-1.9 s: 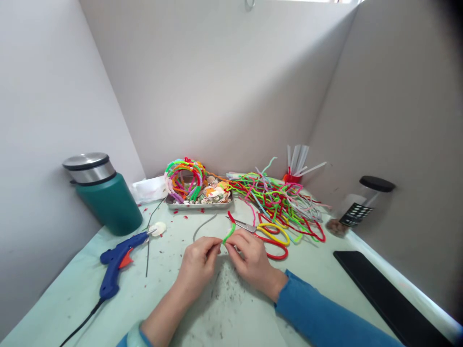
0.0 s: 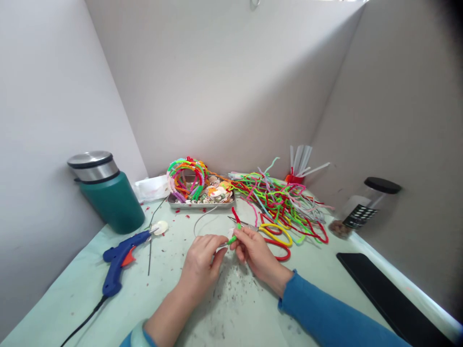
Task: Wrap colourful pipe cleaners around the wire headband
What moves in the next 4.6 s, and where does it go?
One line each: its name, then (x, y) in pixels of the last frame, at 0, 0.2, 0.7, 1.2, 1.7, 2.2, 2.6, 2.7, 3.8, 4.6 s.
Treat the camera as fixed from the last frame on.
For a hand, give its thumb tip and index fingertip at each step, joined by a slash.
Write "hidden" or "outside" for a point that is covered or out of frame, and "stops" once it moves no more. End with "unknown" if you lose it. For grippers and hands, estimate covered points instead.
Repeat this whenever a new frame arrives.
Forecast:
left hand: (223, 248)/(228, 245) (222, 248)/(229, 243) (223, 248)/(231, 242) (222, 247)/(226, 246) (225, 251)/(228, 255) (224, 250)/(228, 248) (224, 249)/(228, 256) (224, 249)/(227, 258) (222, 246)/(222, 249) (220, 244)/(223, 252)
right hand: (236, 229)/(237, 239) (235, 230)/(236, 240) (235, 230)/(235, 241) (234, 232)/(234, 243) (232, 232)/(235, 242) (233, 232)/(235, 242) (232, 232)/(235, 243) (231, 232)/(234, 243) (228, 246)/(229, 251) (228, 244)/(230, 249)

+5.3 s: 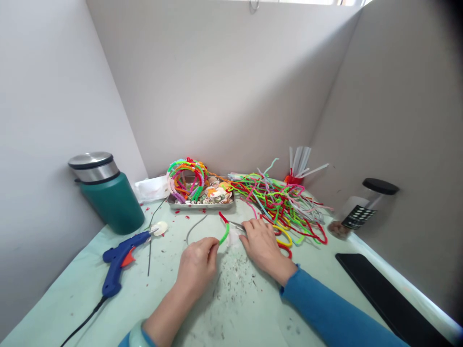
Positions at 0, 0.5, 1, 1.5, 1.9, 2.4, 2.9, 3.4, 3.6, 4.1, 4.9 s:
wire headband wrapped with red and green pipe cleaners: (225, 236) (220, 233) (225, 242) (224, 249) (224, 251) (224, 250) (225, 241) (226, 242) (226, 242) (225, 246) (221, 235)
scissors with red and yellow handles: (262, 236) (266, 246) (269, 249) (270, 250) (270, 250) (269, 249) (269, 249) (270, 249) (270, 249) (270, 249) (274, 248)
left hand: (216, 246)/(221, 246) (215, 241)/(220, 243) (216, 249)/(224, 253) (218, 251)/(224, 253) (216, 251)/(225, 254) (214, 251)/(225, 255) (218, 245)/(224, 247) (219, 245)/(225, 247) (219, 245)/(226, 246) (218, 250)/(227, 250) (215, 242)/(215, 246)
right hand: (243, 236)/(244, 231) (232, 248)/(236, 247) (230, 247)/(229, 242) (228, 247)/(227, 249) (227, 248)/(227, 250) (227, 248)/(225, 248) (230, 246)/(226, 241) (230, 246)/(226, 243) (230, 245)/(225, 244) (227, 249)/(226, 250) (233, 251)/(239, 246)

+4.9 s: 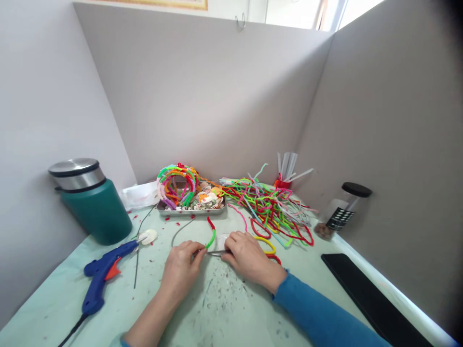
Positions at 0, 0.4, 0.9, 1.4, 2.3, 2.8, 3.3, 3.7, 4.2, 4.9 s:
wire headband wrapped with red and green pipe cleaners: (211, 241) (214, 244) (210, 246) (209, 253) (201, 259) (206, 253) stops
long pink pipe cleaner: hidden hidden hidden hidden (226, 183) (198, 245) (193, 249) (192, 264) (187, 276) (188, 294)
left hand: (205, 249)/(205, 253) (205, 253)/(207, 260) (204, 254)/(207, 256) (203, 258)/(206, 262) (199, 241)/(209, 249) (196, 236)/(202, 237) (186, 234)/(188, 230) (186, 233)/(190, 232) (187, 231)/(193, 233) (216, 254)/(218, 266)
right hand: (223, 258)/(229, 252) (239, 234)/(243, 233) (252, 217)/(249, 212) (239, 206)/(239, 200) (237, 191)/(227, 188) (223, 233)/(222, 227) (218, 239)/(208, 245) (210, 259)/(202, 271) (204, 284)/(198, 299) (220, 237)/(216, 234)

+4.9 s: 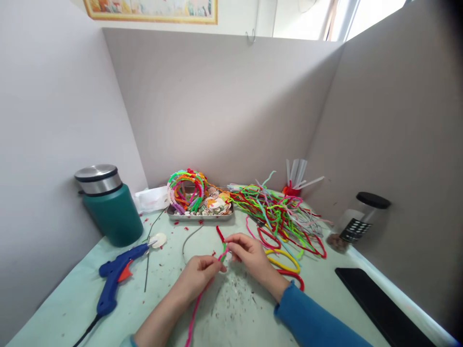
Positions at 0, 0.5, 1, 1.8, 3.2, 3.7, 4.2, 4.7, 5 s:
long pink pipe cleaner: (198, 301) (195, 324) (195, 327) (193, 321) (194, 318) (198, 309) (199, 304) (196, 325) (200, 311)
left hand: (225, 262)/(227, 274) (222, 254)/(221, 266) (225, 259)/(225, 268) (223, 259)/(223, 271) (227, 262)/(229, 268) (221, 256)/(223, 265) (219, 255)/(219, 263) (227, 262)/(228, 276) (225, 255)/(227, 267)
right hand: (229, 244)/(225, 241) (227, 255)/(220, 251) (227, 255)/(227, 262) (228, 252)/(226, 256) (229, 243)/(231, 253) (234, 237)/(231, 242) (225, 249)/(227, 258) (226, 247)/(233, 258) (223, 250)/(227, 258)

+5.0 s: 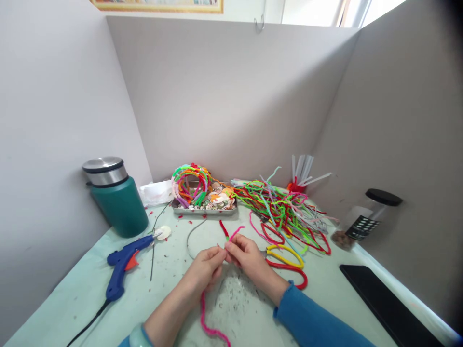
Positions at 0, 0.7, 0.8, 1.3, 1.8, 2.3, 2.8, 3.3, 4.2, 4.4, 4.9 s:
long pink pipe cleaner: (203, 301) (210, 288) (210, 286) (231, 257) (226, 250) (233, 243) (239, 230) (247, 223) (233, 222) stops
left hand: (228, 248)/(230, 260) (229, 249)/(231, 259) (227, 248)/(229, 257) (231, 254)/(234, 262) (225, 249)/(228, 257) (230, 252)/(234, 260) (223, 246)/(228, 252) (226, 250)/(230, 257) (222, 239)/(228, 253) (230, 249)/(228, 256) (230, 251)/(228, 262)
right hand: (226, 243)/(231, 251) (237, 231)/(241, 244) (236, 232)/(236, 243) (235, 235)/(238, 247) (227, 242)/(229, 249) (239, 231)/(244, 242) (229, 242)/(232, 251) (233, 237)/(234, 245) (232, 238)/(234, 247) (234, 236)/(235, 245) (229, 245)/(232, 253)

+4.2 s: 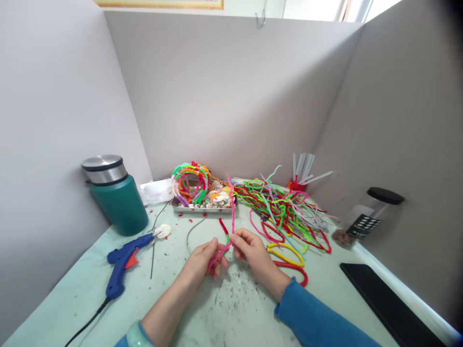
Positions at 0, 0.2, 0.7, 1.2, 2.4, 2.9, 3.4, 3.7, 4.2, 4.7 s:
long pink pipe cleaner: (233, 221) (234, 218) (233, 218) (238, 214) (246, 216) (250, 217) (251, 216) (251, 216) (244, 216) (243, 215)
left hand: (222, 237)/(228, 252) (230, 248)/(227, 254) (230, 249)/(228, 261) (229, 250)/(228, 254) (227, 245)/(228, 258) (227, 247)/(229, 256) (229, 249)/(227, 256) (229, 248)/(225, 257) (230, 254)/(228, 262) (231, 255)/(231, 268)
right hand: (232, 236)/(234, 245) (233, 235)/(235, 243) (228, 243)/(232, 251) (232, 238)/(235, 246) (228, 243)/(228, 248) (231, 240)/(231, 243) (231, 239)/(232, 244) (230, 239)/(230, 244) (227, 244)/(229, 252) (236, 236)/(241, 250)

